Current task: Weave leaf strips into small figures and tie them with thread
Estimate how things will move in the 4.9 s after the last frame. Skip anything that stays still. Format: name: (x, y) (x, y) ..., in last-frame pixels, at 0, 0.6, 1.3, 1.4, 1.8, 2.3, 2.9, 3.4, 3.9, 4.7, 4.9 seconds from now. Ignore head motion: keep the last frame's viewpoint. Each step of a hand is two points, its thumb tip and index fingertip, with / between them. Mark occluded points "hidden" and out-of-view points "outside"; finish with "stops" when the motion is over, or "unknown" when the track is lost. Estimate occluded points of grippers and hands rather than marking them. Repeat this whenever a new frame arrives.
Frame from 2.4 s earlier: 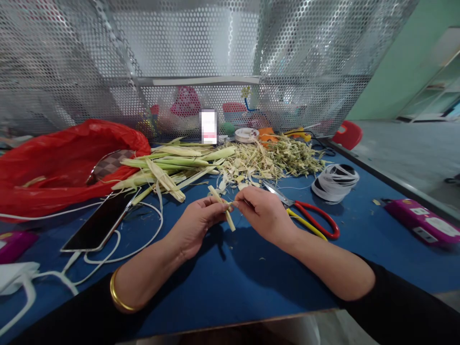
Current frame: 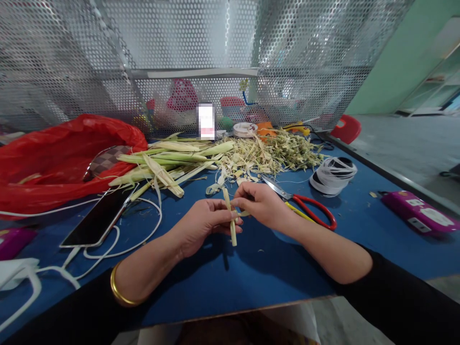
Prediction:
cross-shaped woven leaf figure: (231, 215) (222, 198) (233, 217) (235, 216) (220, 194) (222, 199) (232, 209) (221, 199) (234, 216) stops
piece of thin white thread: hidden (242, 222) (257, 230) (261, 230) (233, 206) (229, 200) (259, 229) (228, 200) (263, 231) (241, 214) (236, 210)
left hand: (241, 214)/(240, 215) (230, 197)/(223, 197) (242, 220)/(235, 217) (240, 217)/(236, 216) (224, 195)/(219, 196) (227, 202)/(223, 202) (237, 209)/(232, 208) (226, 201)/(222, 202) (241, 218)/(236, 216) (236, 216)/(232, 215) (238, 215)/(234, 213)
right hand: (234, 201)/(239, 205) (229, 202)/(234, 211) (239, 199)/(239, 206) (236, 203)/(240, 210) (233, 204)/(231, 210) (232, 207)/(234, 220) (234, 199)/(238, 205) (233, 207)/(233, 217) (235, 201)/(239, 208) stops

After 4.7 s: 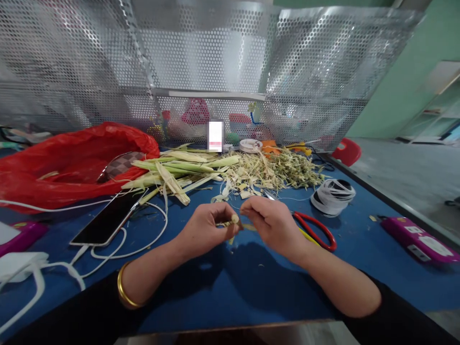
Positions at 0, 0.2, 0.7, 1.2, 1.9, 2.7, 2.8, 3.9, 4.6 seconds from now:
cross-shaped woven leaf figure: (234, 223) (237, 225) (223, 202) (232, 219) (230, 249) (231, 247) stops
piece of thin white thread: (245, 226) (240, 222) (230, 213) (250, 226) (242, 226) (233, 225) (233, 225) (237, 219) (235, 229)
left hand: (241, 227)/(236, 226) (243, 226)/(239, 224) (225, 205)/(221, 207) (226, 219)/(228, 218) (228, 237)/(231, 240) (233, 224)/(229, 234) (237, 223)/(233, 234) (239, 231)/(236, 234) (237, 228)/(234, 226)
right hand: (246, 211)/(244, 219) (241, 211)/(244, 220) (235, 219)/(235, 227) (243, 211)/(244, 219) (239, 228)/(234, 236) (245, 232)/(241, 241) (244, 232)/(242, 243) (244, 218)/(240, 216) (238, 232)/(238, 235)

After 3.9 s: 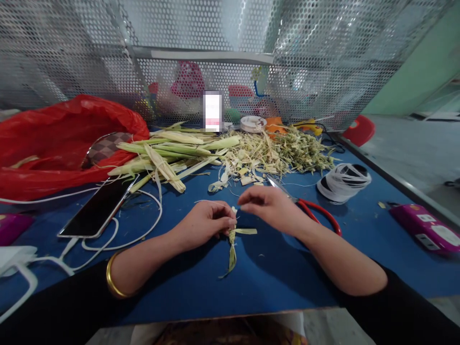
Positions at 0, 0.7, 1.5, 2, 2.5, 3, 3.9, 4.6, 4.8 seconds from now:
cross-shaped woven leaf figure: (232, 236) (232, 235) (226, 228) (221, 228) (226, 221) (225, 216) (228, 218) stops
piece of thin white thread: (236, 209) (233, 219) (219, 201) (221, 205) (219, 203) (229, 209) stops
left hand: (238, 222)/(235, 224) (236, 219)/(233, 216) (223, 210)/(229, 209) (225, 209)/(228, 211) (227, 208)/(233, 213) (222, 199)/(220, 205) (224, 202)/(219, 207) (230, 202)/(225, 209) (229, 203)/(224, 211)
right hand: (244, 208)/(239, 206) (236, 222)/(237, 225) (235, 217)/(228, 213) (233, 215)/(223, 207) (234, 211)/(232, 211) (244, 210)/(245, 214) (237, 207)/(239, 212) (239, 211)/(241, 215) (241, 212)/(241, 217)

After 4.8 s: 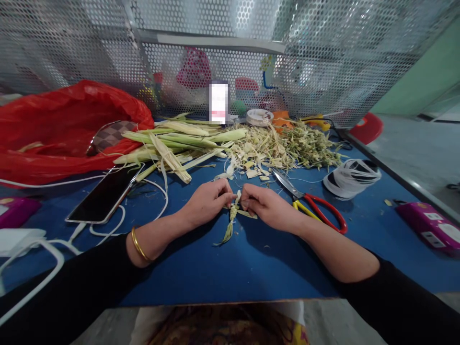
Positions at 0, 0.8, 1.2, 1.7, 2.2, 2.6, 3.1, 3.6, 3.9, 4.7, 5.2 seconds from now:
cross-shaped woven leaf figure: (234, 212) (236, 225) (235, 223) (234, 219) (234, 215) (234, 214) (234, 214) (233, 214) (234, 213) stops
piece of thin white thread: (236, 201) (240, 205) (238, 200) (238, 195) (240, 208) (239, 197) (235, 198) (234, 196) (236, 196) (243, 192) (244, 189)
left hand: (235, 194)/(230, 202) (240, 214)/(236, 220) (245, 205)/(237, 214) (243, 197)/(236, 209) (241, 199)/(235, 197) (236, 201)/(234, 202) (227, 199)/(232, 202) (227, 196)/(228, 197) (230, 195)/(231, 198) stops
right hand: (247, 203)/(247, 208) (241, 197)/(240, 203) (239, 193)/(242, 200) (243, 201)/(250, 206) (245, 216)/(251, 220) (246, 191)/(239, 183) (240, 201)/(232, 195) (240, 200)/(231, 192) (239, 199)/(237, 200) (247, 190)/(248, 194) (253, 178)/(256, 184)

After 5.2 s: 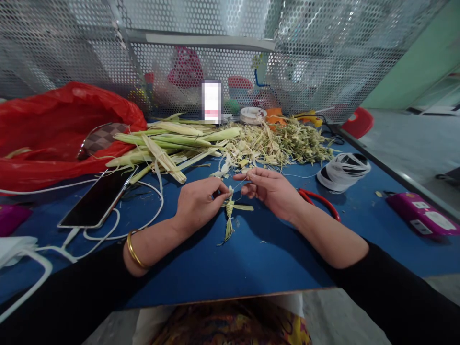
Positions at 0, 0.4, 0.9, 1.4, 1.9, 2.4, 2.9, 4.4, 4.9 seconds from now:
cross-shaped woven leaf figure: (230, 208) (232, 201) (227, 207) (224, 217) (226, 218) (228, 209) (236, 183) (230, 181) (221, 178)
piece of thin white thread: (239, 187) (232, 194) (235, 197) (233, 200) (233, 204) hidden hidden (233, 199) (229, 203)
red and yellow handled scissors: (303, 196) (303, 196) (303, 196) (303, 196) (303, 196) (303, 196) (303, 196) (303, 196) (294, 199)
left hand: (227, 193)/(226, 197) (224, 188)/(219, 194) (230, 189)/(227, 195) (231, 198)/(228, 201) (228, 203)/(227, 206) (231, 186)/(226, 176) (246, 184)/(243, 191) (238, 182)/(238, 185) (226, 175)/(224, 176)
right hand: (246, 176)/(250, 181) (246, 188)/(249, 192) (240, 195)/(256, 204) (232, 194)/(243, 207) (234, 200)/(244, 211) (233, 190)/(242, 203) (249, 171)/(250, 188) (248, 182)/(247, 187) (301, 207)/(293, 192)

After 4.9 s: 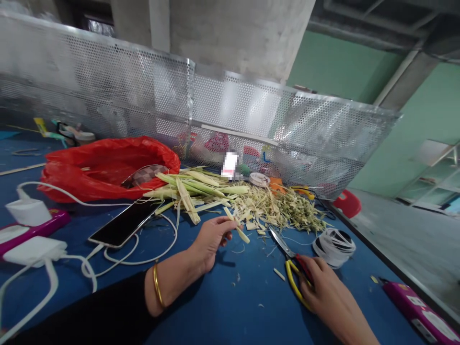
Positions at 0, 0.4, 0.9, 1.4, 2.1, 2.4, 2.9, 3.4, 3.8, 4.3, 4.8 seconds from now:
cross-shaped woven leaf figure: (235, 225) (227, 221) (219, 211) (218, 206) (220, 209) (221, 210) (225, 213) (226, 214) (226, 214) (227, 212) (222, 204)
red and yellow handled scissors: (295, 265) (298, 261) (257, 238) (261, 247) (263, 248) (263, 247) (260, 247) (260, 247) (260, 247) (266, 242) (260, 243)
left hand: (240, 223)/(238, 225) (232, 213)/(229, 217) (223, 204)/(220, 208) (223, 205)/(221, 209) (224, 206)/(220, 209) (226, 208)/(221, 211) (229, 212)/(226, 214) (230, 212)/(227, 214) (230, 211)/(227, 212) (232, 210)/(227, 211) (228, 210)/(226, 208)
right hand: (303, 276)/(295, 257) (299, 267)/(292, 249) (261, 235)/(247, 231) (252, 246)/(243, 244) (251, 248)/(246, 248) (246, 250)/(246, 246) (242, 247)/(245, 249) (243, 247)/(249, 252) (245, 249)/(260, 257) (251, 241)/(251, 242) (256, 248)/(251, 228)

